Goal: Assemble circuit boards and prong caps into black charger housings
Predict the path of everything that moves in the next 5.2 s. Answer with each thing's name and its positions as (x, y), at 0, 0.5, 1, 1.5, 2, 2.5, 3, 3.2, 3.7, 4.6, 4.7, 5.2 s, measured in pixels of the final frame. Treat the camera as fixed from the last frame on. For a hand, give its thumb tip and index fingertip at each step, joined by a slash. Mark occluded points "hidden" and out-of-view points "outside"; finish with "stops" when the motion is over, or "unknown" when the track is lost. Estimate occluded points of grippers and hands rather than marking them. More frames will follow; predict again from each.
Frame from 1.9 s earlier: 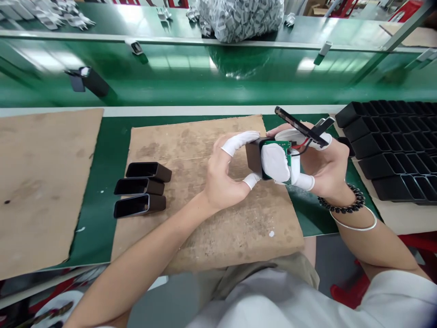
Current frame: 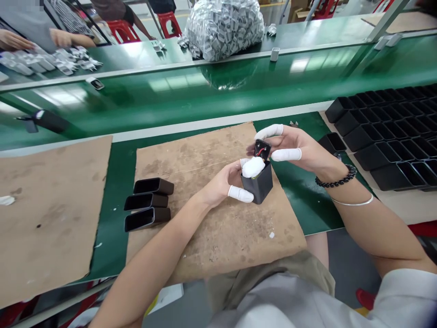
black charger housing: (259, 183) (246, 167) (240, 165) (239, 169) (237, 168) (238, 167) (240, 165) (240, 163) (241, 165) (246, 165) (249, 150) (245, 153)
circuit board with wired prong cap: (256, 161) (257, 153) (246, 153) (237, 161) (236, 161) hidden hidden hidden hidden hidden hidden hidden
left hand: (261, 200)/(257, 170) (251, 176)/(241, 158) (252, 172)/(238, 162) (214, 160)/(213, 138) (213, 151)/(211, 132) (237, 153)/(238, 155) (236, 152)/(238, 150) (241, 166)/(239, 150) (241, 169)/(242, 155) (227, 152)/(229, 140) (218, 147)/(226, 139) (254, 171)/(238, 138)
right hand: (269, 158)/(258, 140) (257, 151)/(264, 144) (245, 166)/(245, 158) (243, 172)/(240, 164) (242, 175)/(237, 168) (242, 173)/(240, 149) (248, 169)/(240, 160) (245, 168)/(242, 146) (245, 166)/(237, 151) (247, 165)/(240, 158) (250, 158)/(243, 150) (249, 150)/(247, 146)

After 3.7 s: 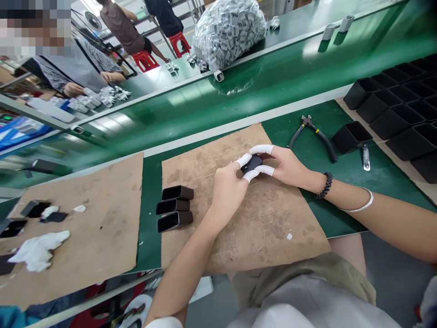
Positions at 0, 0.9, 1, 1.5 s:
black charger housing: (252, 167) (257, 167) (257, 152) (254, 155)
left hand: (253, 171)/(252, 157) (237, 156)/(238, 144) (228, 152)/(235, 143) (265, 172)/(246, 142)
right hand: (256, 168)/(247, 154) (257, 167)/(250, 160) (259, 160)/(252, 153) (259, 151)/(256, 148)

